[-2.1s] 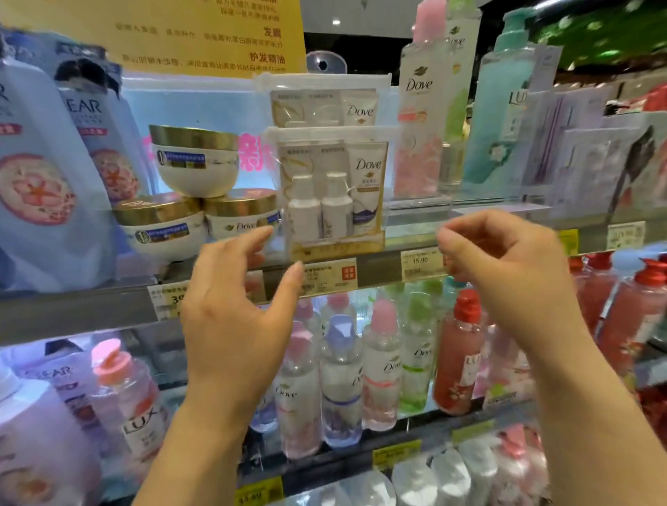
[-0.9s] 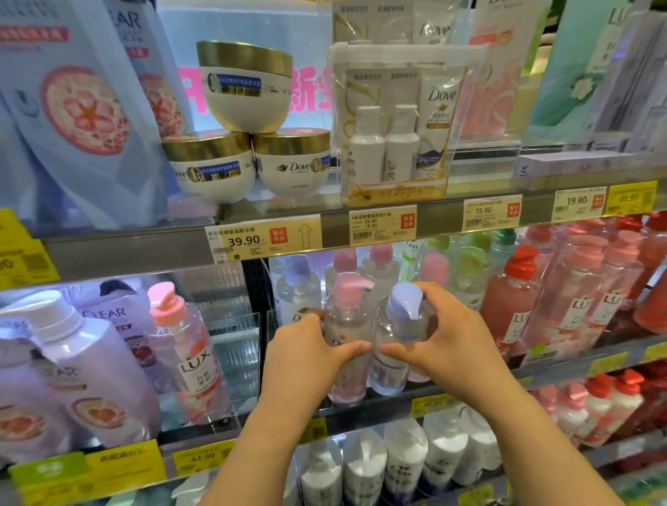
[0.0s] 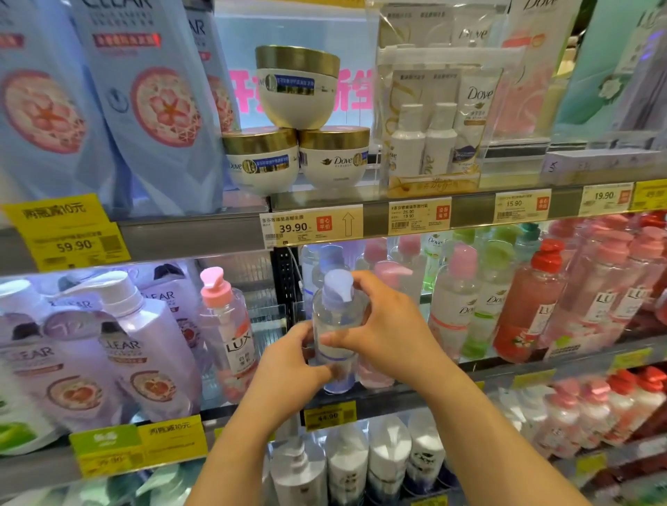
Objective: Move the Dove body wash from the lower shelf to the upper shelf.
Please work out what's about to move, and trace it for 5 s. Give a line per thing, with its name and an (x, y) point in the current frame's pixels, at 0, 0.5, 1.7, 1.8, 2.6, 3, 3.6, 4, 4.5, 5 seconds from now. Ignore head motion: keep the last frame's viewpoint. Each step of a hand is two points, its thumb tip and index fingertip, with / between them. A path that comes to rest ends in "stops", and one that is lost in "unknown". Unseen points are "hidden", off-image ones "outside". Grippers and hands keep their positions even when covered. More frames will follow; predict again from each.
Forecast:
Dove bottle with blue pump: (338, 332) (343, 332) (349, 319) stops
Dove bottle with pink pump: (384, 313) (384, 313) (439, 315) (435, 315) (411, 316) (393, 317) (377, 324) stops
Dove bottle with pink pump: (453, 305) (453, 305) (453, 305) (453, 305) (443, 313) (427, 315) (420, 321) stops
pink Lux pump bottle: (229, 339) (229, 339) (229, 339) (229, 339) (229, 339) (229, 339) (229, 339) (229, 339) (225, 335) (240, 351)
left hand: (331, 371)/(335, 338) (364, 352)/(333, 324) (437, 334)/(399, 295) (453, 324)/(399, 276) (427, 305)/(379, 271) (419, 299)/(378, 268) (397, 318)/(369, 288) (259, 337)/(225, 328) (253, 326)/(190, 305) (274, 341)/(219, 322)
right hand: (319, 337)/(332, 284) (390, 304)/(411, 280) (435, 294)/(442, 262) (472, 276)/(473, 264) (438, 295)/(458, 277) (427, 297)/(444, 279) (447, 305)/(447, 267) (474, 279)/(509, 270) (460, 298)/(501, 275) (474, 288)/(506, 270)

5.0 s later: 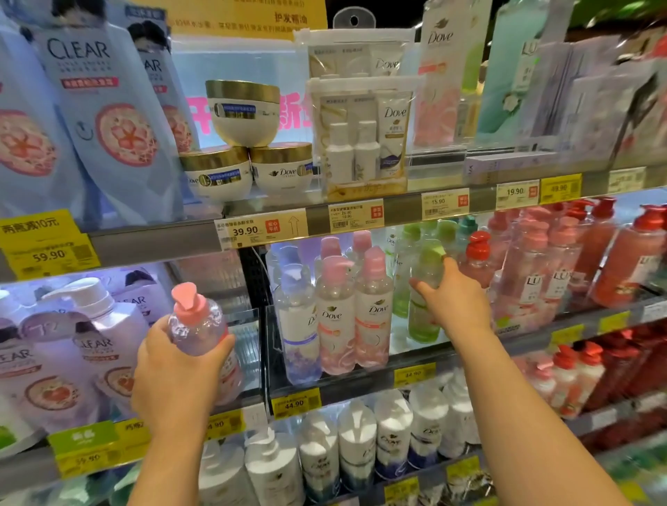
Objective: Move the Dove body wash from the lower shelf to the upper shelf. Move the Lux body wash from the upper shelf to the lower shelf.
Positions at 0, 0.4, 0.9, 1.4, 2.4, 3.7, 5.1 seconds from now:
Dove bottle with green pump: (425, 297) (431, 290) (442, 283) stops
pink Lux pump bottle: (205, 344) (313, 306) (443, 297) (451, 295) (544, 296) (591, 265) hidden
Dove bottle with pink pump: (441, 68) (441, 68) (441, 68) (441, 68) (441, 68) (441, 68) (451, 57)
left hand: (235, 332)/(184, 318) (352, 300)/(301, 257) (474, 294)/(425, 249) (477, 288)/(424, 251) (525, 245)/(528, 235) (542, 275)/(518, 267) (490, 202)/(490, 206)
right hand: (416, 277)/(445, 260) (429, 276)/(449, 275) (456, 247)/(438, 243) (443, 273)/(434, 250) (542, 283)/(541, 259) (589, 247)/(597, 231) (438, 93)/(455, 72)

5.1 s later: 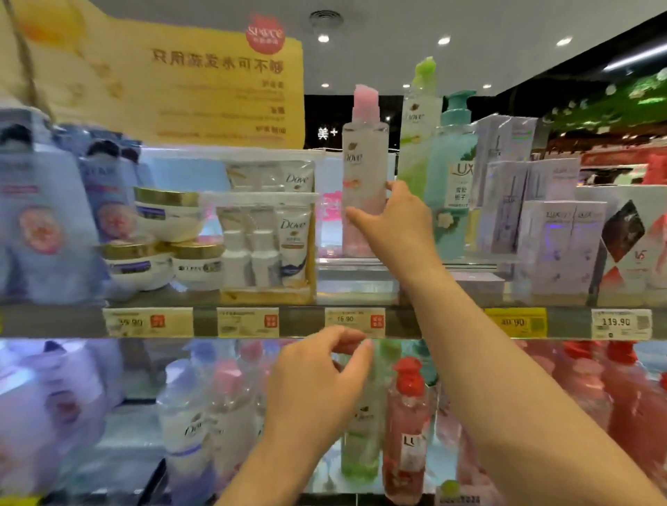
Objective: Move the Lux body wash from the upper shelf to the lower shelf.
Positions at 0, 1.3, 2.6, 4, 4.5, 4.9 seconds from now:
Dove bottle with pink pump: (365, 175) (322, 428) (307, 428) stops
teal Lux pump bottle: (451, 179) (451, 179) (450, 168) (490, 398) (455, 416) (453, 410)
left hand: (371, 338)/(371, 341) (266, 375)/(279, 366) (456, 225)/(423, 193) (528, 469)/(475, 359) (427, 405)/(419, 351) (410, 402)/(410, 356)
right hand: (344, 208)/(377, 187) (293, 469)/(323, 436) (453, 445)/(470, 428) (477, 394)/(501, 314) (433, 431)/(451, 363) (437, 434)/(454, 369)

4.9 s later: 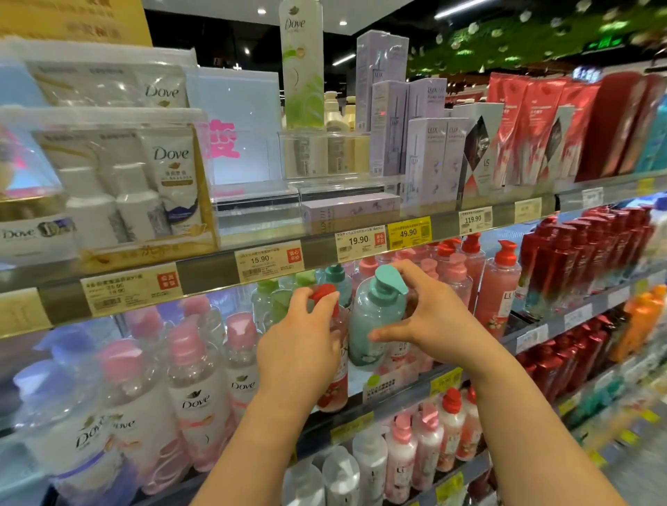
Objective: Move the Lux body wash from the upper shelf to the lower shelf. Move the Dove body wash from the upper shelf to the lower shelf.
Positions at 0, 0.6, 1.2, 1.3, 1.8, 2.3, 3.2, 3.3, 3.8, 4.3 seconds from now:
teal Lux pump bottle: (375, 316) (362, 328) (367, 338) stops
red Lux pump bottle: (331, 349) (331, 345) (346, 345) (350, 346) (449, 335) (540, 297) (500, 294) (500, 294) (489, 290) (489, 290)
left hand: (339, 321)/(332, 281) (333, 304)/(327, 279) (362, 301)/(348, 296) (361, 306)/(350, 300) (463, 271)/(447, 254) (504, 267)/(494, 251) (468, 282)/(468, 262) (462, 287)/(464, 266) (461, 290)/(467, 271) (409, 115)/(400, 108)
right hand: (368, 338)/(374, 280) (357, 328)/(372, 292) (365, 310)/(361, 268) (370, 315)/(364, 281) (441, 323)/(432, 279) (522, 292)/(536, 264) (479, 284)/(493, 244) (479, 282)/(492, 243) (507, 230)/(504, 231) (446, 168)/(443, 163)

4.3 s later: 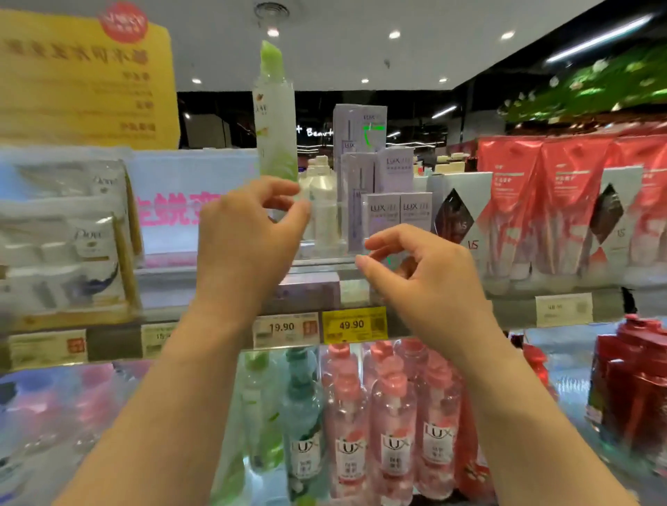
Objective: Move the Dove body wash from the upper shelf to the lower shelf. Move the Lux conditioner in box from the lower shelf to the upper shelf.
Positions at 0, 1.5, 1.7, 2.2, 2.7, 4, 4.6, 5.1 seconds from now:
Dove bottle with green pump: (275, 120) (231, 198) (201, 316) (220, 445) (231, 438) (207, 410) (207, 410) hidden
lilac Lux box: (307, 292) (307, 292) (307, 292) (307, 292) (307, 292) (291, 254) (317, 248) (329, 168)
left hand: (308, 197)/(306, 188) (261, 267)/(226, 199) (245, 396)/(220, 315) (259, 484)/(227, 446) (264, 475)/(228, 435) (267, 230)/(260, 196) (315, 238)/(298, 194) (329, 157)/(308, 117)
right hand: (359, 257)/(363, 250) (265, 237)/(278, 213) (196, 321)/(244, 257) (212, 448)/(226, 375) (232, 421)/(238, 360) (293, 296)/(314, 262) (296, 298)/(305, 278) (320, 276)/(333, 234)

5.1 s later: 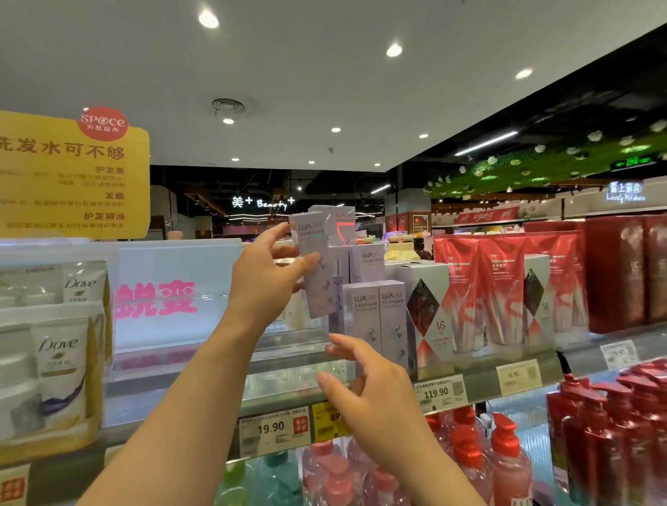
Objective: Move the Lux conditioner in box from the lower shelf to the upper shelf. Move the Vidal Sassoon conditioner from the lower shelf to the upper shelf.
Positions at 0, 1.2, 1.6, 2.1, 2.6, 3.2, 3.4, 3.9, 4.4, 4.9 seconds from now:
lilac Lux box: (315, 264) (337, 271) stops
white VS box with diamond pattern: (538, 303) (538, 303) (538, 303) (538, 303) (541, 302) (581, 303) (595, 290) (547, 295) (470, 304) (465, 315)
red VS conditioner tube: (462, 292) (462, 292) (462, 292) (462, 292) (462, 292) (465, 298) (473, 298) (494, 265) (483, 350) (489, 357)
left hand: (316, 256)/(295, 221) (440, 339)/(429, 334) (569, 413)/(551, 395) (599, 355)/(572, 333) (548, 295)/(536, 280) (468, 249)/(443, 226) (479, 246)/(458, 231) (483, 190)/(481, 189) (478, 262)/(473, 262) (482, 268)/(481, 270)
right hand: (318, 371)/(325, 327) (434, 396)/(432, 371) (555, 392)/(553, 371) (553, 275)/(551, 239) (560, 277)/(543, 252) (616, 290)/(578, 261) (620, 267)/(595, 242) (559, 245)/(553, 230) (470, 259)/(457, 239) (471, 264)/(452, 256)

